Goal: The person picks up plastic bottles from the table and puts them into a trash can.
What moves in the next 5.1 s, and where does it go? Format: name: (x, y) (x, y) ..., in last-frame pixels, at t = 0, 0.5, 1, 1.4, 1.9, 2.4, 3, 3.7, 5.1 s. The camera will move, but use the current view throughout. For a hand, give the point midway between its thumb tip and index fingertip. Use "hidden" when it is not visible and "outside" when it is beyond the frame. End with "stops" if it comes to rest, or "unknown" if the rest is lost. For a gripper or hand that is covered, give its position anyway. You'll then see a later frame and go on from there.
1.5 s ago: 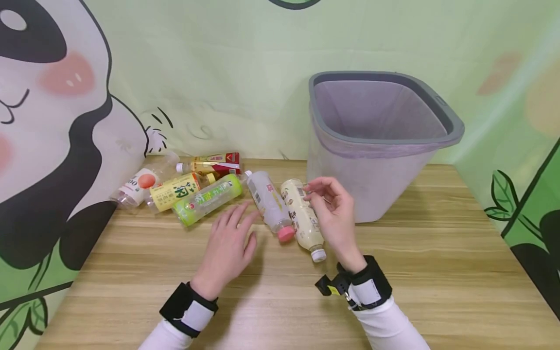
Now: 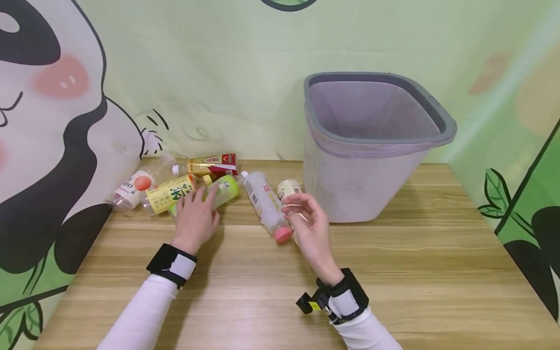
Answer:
green-label plastic bottle: (214, 194) (223, 200) (224, 206) (228, 206) (229, 205) (222, 200) (257, 198) (276, 199) (286, 200)
left hand: (219, 197) (223, 204) (227, 208) (232, 198) (232, 200) (227, 199) (257, 192) (269, 193) (270, 197)

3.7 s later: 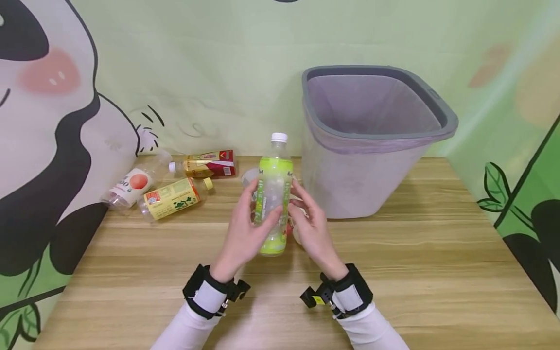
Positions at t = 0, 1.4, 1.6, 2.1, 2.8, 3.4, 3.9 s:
green-label plastic bottle: (275, 197) (285, 198) (285, 198) (284, 197) (278, 180) (324, 76) (360, 72)
left hand: (268, 191) (269, 195) (267, 194) (264, 192) (256, 189) stops
right hand: (286, 190) (288, 194) (287, 195) (287, 195) (286, 178) (328, 89) (356, 74)

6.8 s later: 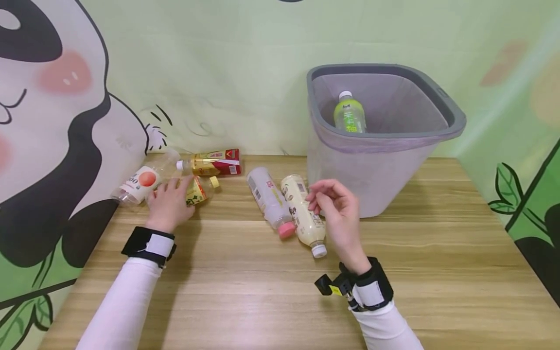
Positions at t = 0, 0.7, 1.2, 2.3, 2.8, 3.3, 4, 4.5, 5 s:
yellow-label bottle with yellow cap: (185, 194) (191, 202) (200, 206) (264, 189) (279, 191) (285, 193) (290, 195) (289, 193) (287, 185)
left hand: (198, 191) (202, 198) (208, 201) (262, 184) (274, 186) (277, 191) (269, 193) (266, 189) (257, 183)

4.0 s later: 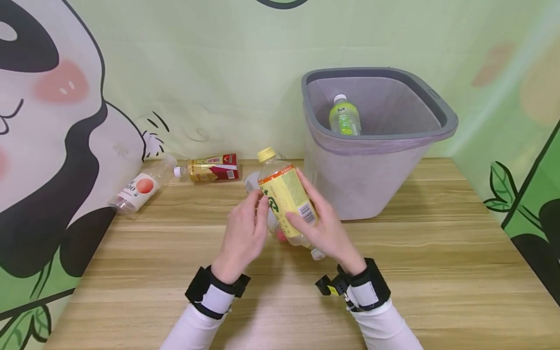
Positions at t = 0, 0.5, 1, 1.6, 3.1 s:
yellow-label bottle with yellow cap: (287, 197) (286, 196) (285, 188) (296, 131) (344, 110)
left hand: (267, 197) (263, 192) (255, 187) (255, 188) (253, 196)
right hand: (289, 191) (287, 192) (284, 184) (302, 134) (340, 100)

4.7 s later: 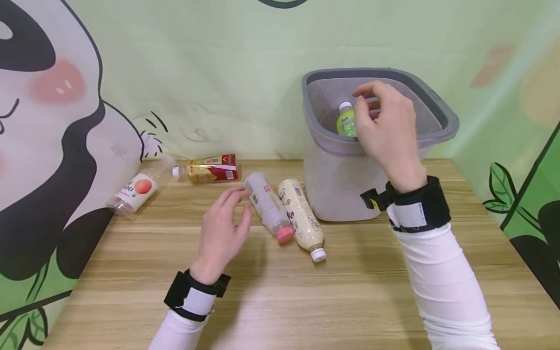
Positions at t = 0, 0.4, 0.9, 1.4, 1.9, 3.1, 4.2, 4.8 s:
clear bottle with white peach label: (141, 187) (141, 187) (141, 187) (141, 187) (145, 181) (150, 199) (178, 201) (197, 187)
left hand: (249, 197) (234, 195) (205, 190) (180, 183) (161, 179) (166, 205) (180, 204) (199, 188)
right hand: (347, 103) (331, 135) (301, 178) (277, 192) (270, 196) (276, 198) (280, 197) (280, 196)

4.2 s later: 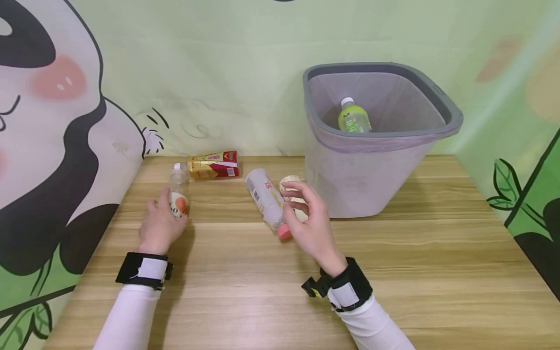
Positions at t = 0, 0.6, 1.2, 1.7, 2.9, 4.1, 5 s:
clear bottle with white peach label: (178, 198) (197, 184) (261, 174) (266, 177) (278, 182) (301, 85) (351, 68)
left hand: (181, 201) (199, 185) (257, 177) (262, 182) (258, 186) (252, 181) (254, 183)
right hand: (281, 194) (281, 194) (285, 187) (283, 184) (279, 190) (301, 100) (350, 63)

